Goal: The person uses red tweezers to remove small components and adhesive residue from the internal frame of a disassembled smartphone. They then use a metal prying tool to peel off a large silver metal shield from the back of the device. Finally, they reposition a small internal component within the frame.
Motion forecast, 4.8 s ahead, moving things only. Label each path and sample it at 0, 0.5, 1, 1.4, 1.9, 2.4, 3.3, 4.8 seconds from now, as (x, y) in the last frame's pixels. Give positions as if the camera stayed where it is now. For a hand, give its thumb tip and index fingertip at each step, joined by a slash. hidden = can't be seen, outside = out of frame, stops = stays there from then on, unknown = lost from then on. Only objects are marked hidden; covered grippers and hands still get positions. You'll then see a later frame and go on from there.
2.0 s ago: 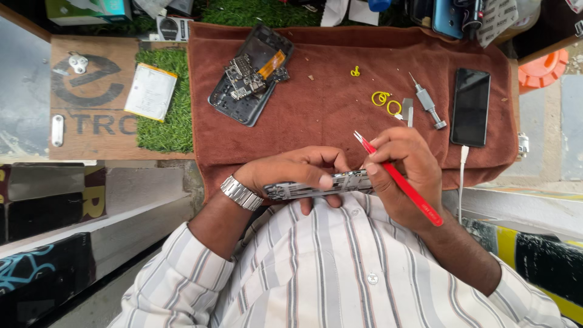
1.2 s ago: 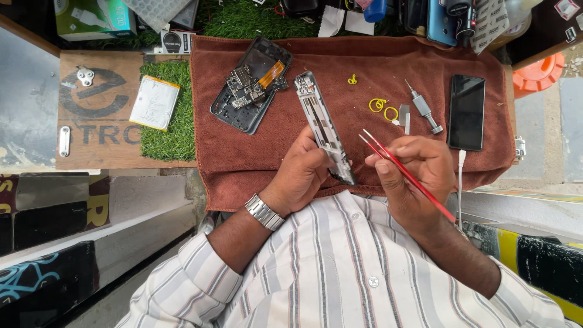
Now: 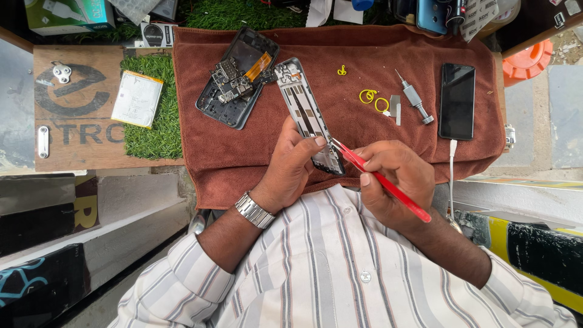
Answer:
silver smartphone internal frame: (308, 116) (305, 113) (308, 112) (309, 113) (309, 114) (297, 106) (302, 108) (328, 118)
red tweezers: (382, 180) (375, 178) (375, 179) (376, 182) (374, 179) (386, 165) (387, 157) (389, 154)
left hand: (320, 140)/(316, 120) (318, 135)/(316, 120) (322, 137)/(317, 117) (324, 139)/(318, 118) (324, 139)/(321, 123) (317, 129)/(301, 106) (319, 133)/(306, 110) (325, 151)/(329, 125)
right hand: (364, 172)/(369, 165) (356, 170)/(368, 163) (356, 174)/(369, 165) (357, 175)/(371, 169) (359, 177)/(373, 165) (369, 157)/(379, 142) (370, 148)/(374, 144) (371, 145)/(376, 143)

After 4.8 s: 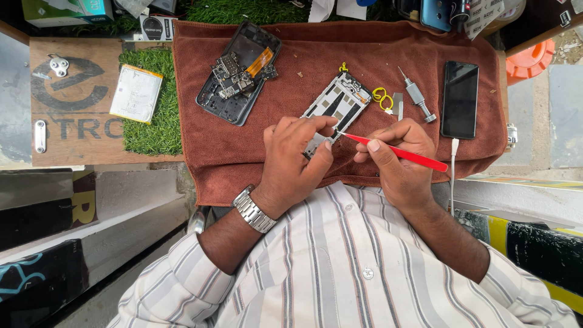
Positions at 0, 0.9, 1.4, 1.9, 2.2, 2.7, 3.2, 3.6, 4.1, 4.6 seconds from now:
silver smartphone internal frame: (332, 113) (331, 115) (331, 115) (320, 108) (313, 104) (321, 126) (289, 94) (294, 107) (322, 110) (319, 88)
red tweezers: (393, 150) (395, 146) (412, 140) (422, 138) (419, 138) (417, 140) (419, 139) (416, 136) (391, 146) (395, 182)
left hand: (329, 147)/(334, 120) (223, 84)/(222, 71) (292, 112)/(278, 83) (311, 145)/(284, 79) (319, 138)/(270, 77) (329, 146)/(317, 95) (282, 96)/(276, 80) (295, 111)/(286, 84) (317, 129)/(310, 96) (284, 52)/(354, 40)
right hand: (375, 142)/(380, 140) (381, 137)/(384, 134) (400, 125)/(404, 123) (408, 124)/(416, 119) (405, 125)/(414, 120) (402, 127)/(409, 123) (404, 127)/(412, 121) (406, 121)/(403, 114) (358, 145)/(364, 124) (382, 175)/(384, 152)

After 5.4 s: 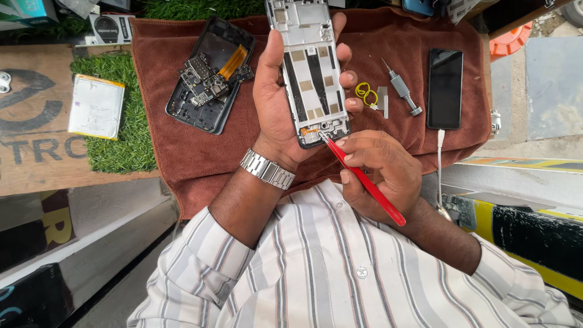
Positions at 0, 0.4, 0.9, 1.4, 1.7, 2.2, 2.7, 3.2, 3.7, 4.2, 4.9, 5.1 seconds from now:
silver smartphone internal frame: (310, 71) (314, 71) (317, 73) (321, 75) (321, 75) (323, 75) (321, 75) (320, 75) (320, 79) (320, 76) stops
red tweezers: (363, 178) (367, 177) (369, 178) (370, 183) (375, 181) (371, 181) (366, 179) (366, 178) (399, 162) (361, 184) stops
left hand: (270, 37)/(340, 23) (273, 38)/(341, 24) (279, 40)/(350, 25) (285, 41)/(358, 29) (285, 41)/(357, 27) (288, 41)/(360, 29) (286, 42)/(359, 30) (285, 42)/(358, 30) (293, 43)/(352, 33) (290, 46)/(351, 24) stops
right hand: (342, 169)/(352, 159) (348, 167)/(355, 156) (349, 169)/(356, 158) (350, 172)/(358, 164) (355, 169)/(365, 160) (350, 171)/(360, 162) (347, 173)/(355, 165) (345, 172)/(355, 163) (396, 161)/(389, 139) (340, 183)/(344, 167) (339, 178)/(341, 168) (339, 176)/(341, 167)

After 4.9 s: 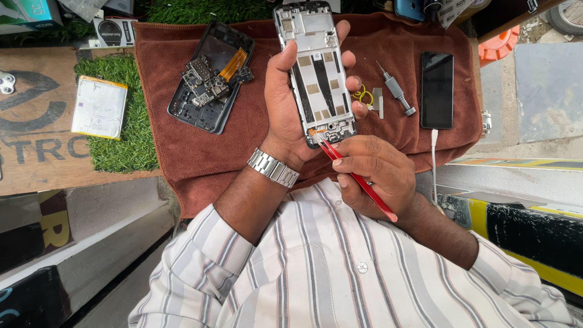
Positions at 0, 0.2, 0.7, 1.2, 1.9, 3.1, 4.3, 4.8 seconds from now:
silver smartphone internal frame: (315, 75) (314, 75) (310, 73) (300, 73) (294, 70) stops
left hand: (287, 46)/(345, 24) (285, 47)/(343, 24) (281, 49)/(334, 20) (273, 55)/(315, 21) (270, 56)/(305, 13) (271, 65)/(307, 15) (267, 68)/(308, 19) (270, 68)/(310, 21)

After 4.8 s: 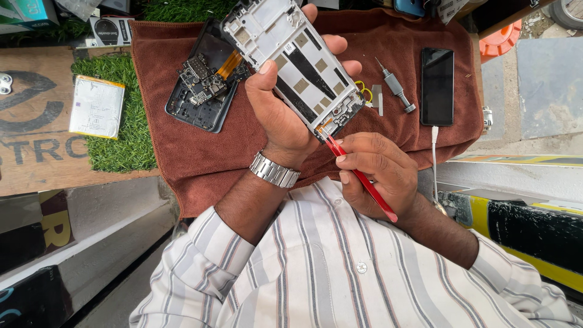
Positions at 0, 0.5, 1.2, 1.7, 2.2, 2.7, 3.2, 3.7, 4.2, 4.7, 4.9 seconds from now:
silver smartphone internal frame: (294, 66) (293, 66) (277, 63) (272, 64) (271, 75) (278, 69) (298, 98) (273, 64) (281, 59) stops
left hand: (268, 67)/(308, 18) (269, 66)/(310, 18) (273, 82)/(295, 20) (271, 85)/(289, 29) (292, 98)/(281, 35) (296, 98)/(291, 30) (323, 116)/(304, 43) (285, 87)/(290, 28) (277, 63)/(306, 28) (282, 66)/(302, 30) (281, 67)/(299, 30)
right hand: (341, 171)/(343, 160) (340, 170)/(343, 159) (342, 162)/(343, 153) (343, 161)/(344, 152) (350, 159)/(351, 147) (346, 159)/(348, 147) (348, 158)/(348, 145) (347, 156)/(346, 146) (341, 161)/(344, 153) (347, 157)/(346, 148) (347, 156)/(347, 147)

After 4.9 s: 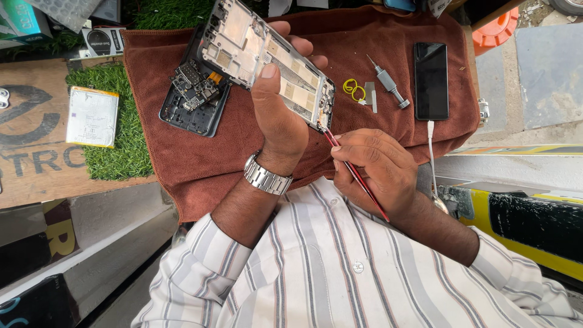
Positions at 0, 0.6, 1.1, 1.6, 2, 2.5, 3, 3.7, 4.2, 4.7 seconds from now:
silver smartphone internal frame: (268, 63) (268, 62) (268, 64) (261, 74) (259, 81) (263, 78) (261, 75) (261, 73) (263, 72) (267, 70)
red tweezers: (353, 172) (359, 173) (358, 173) (369, 169) (368, 167) (374, 173) (368, 169) (365, 169) (371, 173) (375, 171)
left hand: (267, 72)/(285, 35) (268, 70)/(289, 29) (264, 71)/(284, 31) (265, 90)/(276, 39) (262, 97)/(270, 42) (264, 95)/(276, 40) (260, 91)/(275, 40) (257, 85)/(275, 40) (261, 84)/(279, 37) (267, 85)/(288, 37)
right hand: (340, 159)/(338, 150) (340, 163)/(341, 154) (338, 161)/(338, 155) (348, 159)/(360, 137) (348, 156)/(356, 146) (354, 162)/(363, 152) (346, 158)/(355, 148) (341, 160)/(349, 151) (348, 164)/(357, 151) (352, 163)/(359, 151)

